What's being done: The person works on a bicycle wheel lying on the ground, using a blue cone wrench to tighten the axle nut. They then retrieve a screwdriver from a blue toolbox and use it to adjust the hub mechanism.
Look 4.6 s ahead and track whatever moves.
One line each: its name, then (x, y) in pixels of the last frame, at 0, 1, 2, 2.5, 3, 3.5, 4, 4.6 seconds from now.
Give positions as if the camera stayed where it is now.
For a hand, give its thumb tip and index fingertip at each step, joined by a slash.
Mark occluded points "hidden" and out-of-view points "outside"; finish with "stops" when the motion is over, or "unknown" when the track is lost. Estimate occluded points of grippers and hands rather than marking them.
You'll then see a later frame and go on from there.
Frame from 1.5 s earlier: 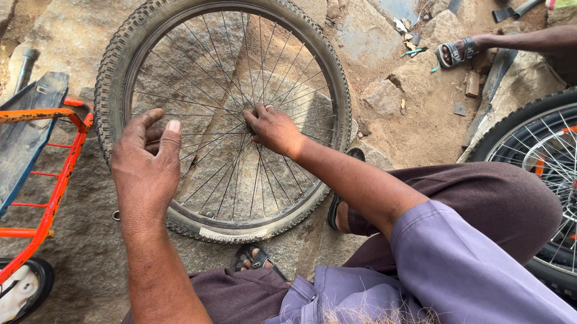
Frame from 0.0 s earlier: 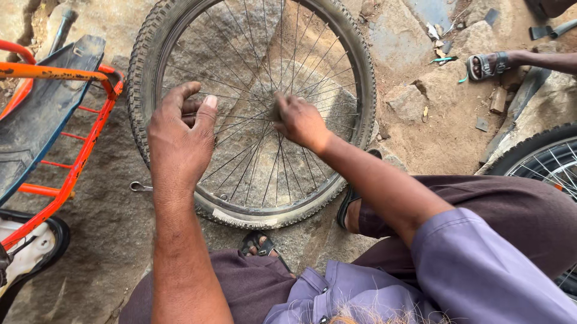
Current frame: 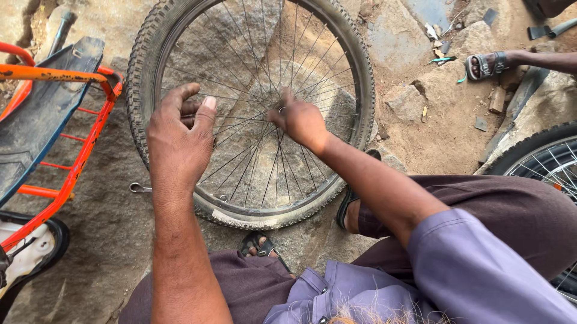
left hand: (213, 103)/(195, 89) (213, 104)/(194, 90) (210, 102)/(194, 88) (207, 100)/(189, 86) (208, 99)/(190, 84) (202, 104)/(185, 90) (205, 99)/(188, 85) (223, 114)/(203, 101)
right hand: (273, 118)/(283, 96) (269, 114)/(278, 96) (267, 122)/(282, 83) (271, 131)/(275, 92) (279, 132)/(276, 90) (280, 130)/(278, 91) (346, 76)/(347, 45) (371, 95)/(369, 88)

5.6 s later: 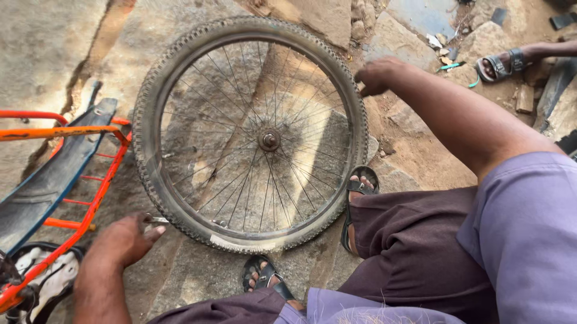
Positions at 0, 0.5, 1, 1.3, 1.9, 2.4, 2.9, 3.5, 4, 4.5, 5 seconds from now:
left hand: (164, 226)/(146, 211) (173, 219)/(156, 199) (171, 218)/(156, 200) (171, 217)/(155, 200) (171, 217)/(155, 200) (171, 217)/(155, 201) (169, 218)/(153, 201) (169, 218)/(153, 200) (176, 219)/(159, 202) stops
right hand: (358, 99)/(360, 89) (351, 103)/(350, 89) (351, 101)/(350, 85) (349, 100)/(349, 86) (348, 102)/(349, 88) (348, 100)/(347, 85) (347, 101)/(346, 86) (346, 102)/(346, 87) (348, 101)/(343, 90) (346, 105)/(344, 90) (344, 105)/(343, 90)

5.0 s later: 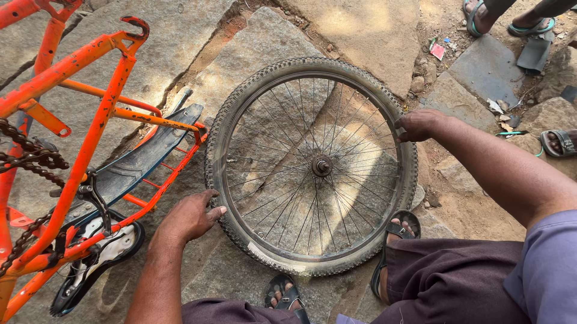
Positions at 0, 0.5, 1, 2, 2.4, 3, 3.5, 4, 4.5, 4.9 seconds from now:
left hand: (225, 210)/(213, 193) (225, 211)/(214, 193) (228, 206)/(214, 189) (229, 206)/(216, 189) (228, 206)/(216, 189) (228, 206)/(214, 190) (227, 206)/(214, 191) (224, 205)/(211, 190) (172, 156)/(169, 157) (125, 170)/(135, 149)
right hand: (397, 143)/(397, 129) (396, 141)/(396, 125) (396, 125)/(395, 110) (389, 124)/(387, 104) (385, 122)/(381, 102) (379, 127)/(375, 104) (369, 122)/(366, 98) (366, 121)/(368, 93) (360, 108)/(360, 88) (409, 140)/(409, 128)

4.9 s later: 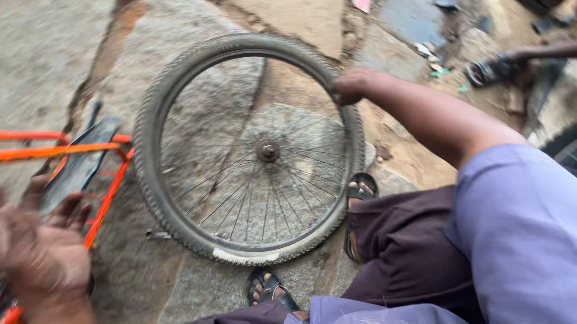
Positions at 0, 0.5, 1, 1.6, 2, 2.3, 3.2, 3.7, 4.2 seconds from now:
blue long-handled wrench with metal crank: hidden hidden hidden outside (421, 8) (343, 56) (246, 187) (269, 177) (276, 166)
left hand: (11, 220)/(25, 188) (32, 169)/(31, 138) (60, 167)/(44, 144) (118, 176)/(85, 150) (137, 181)/(112, 157) (151, 174)/(143, 159) (162, 168)/(191, 183) (222, 174)/(210, 173) (232, 179)/(202, 170)
right hand: (349, 100)/(347, 88) (379, 100)/(377, 84) (413, 64)/(420, 37) outside outside outside (253, 149)/(230, 142) (251, 185)/(255, 187) (261, 160)/(253, 164)

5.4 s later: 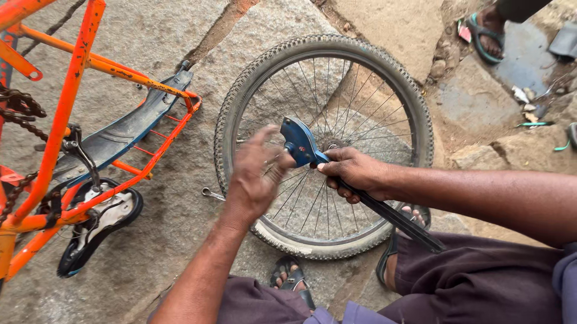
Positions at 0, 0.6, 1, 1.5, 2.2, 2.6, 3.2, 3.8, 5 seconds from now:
blue long-handled wrench with metal crank: (335, 177) (336, 178) (340, 173) (334, 177) (341, 170) (346, 161) (343, 157) (340, 163) (345, 160)
left hand: (294, 162)/(285, 148) (268, 166)/(269, 140) (299, 175)/(259, 122) (270, 140)/(270, 131) (273, 155)/(267, 134) (285, 155)/(266, 123) (310, 158)/(309, 148) (308, 174)/(299, 144) (296, 162)/(285, 130)
right hand: (319, 167)/(318, 172) (321, 176)/(318, 182) (319, 169)/(313, 173) (314, 173)/(315, 180) (321, 167)/(320, 173) (326, 153)/(324, 162) (326, 148)/(324, 151) (323, 157)/(320, 159) (323, 152)/(324, 158)

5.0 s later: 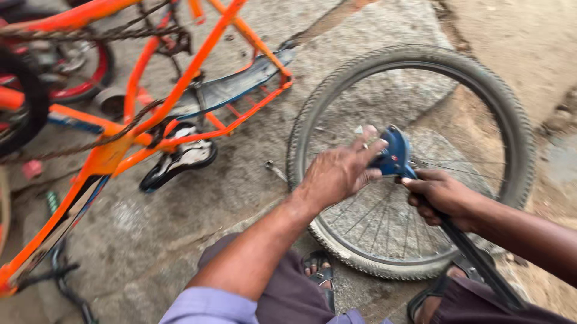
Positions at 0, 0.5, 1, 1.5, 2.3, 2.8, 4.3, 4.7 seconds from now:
blue long-handled wrench with metal crank: (426, 196) (418, 196) (419, 195) (426, 188) (421, 196) (427, 193) (441, 235) (438, 218)
left hand: (378, 178)/(379, 145) (383, 173)/(368, 128) (379, 177)/(370, 126) (380, 188)/(371, 128) (379, 168)/(363, 123) (364, 173)/(376, 127) (349, 162)/(343, 140) (340, 128)/(324, 109)
right hand: (403, 180)/(400, 186) (397, 184)/(391, 189) (399, 185)/(395, 194) (404, 176)/(403, 185) (400, 179)/(397, 187) (405, 182)/(399, 190) (431, 224)/(429, 235) (434, 208)/(430, 216)

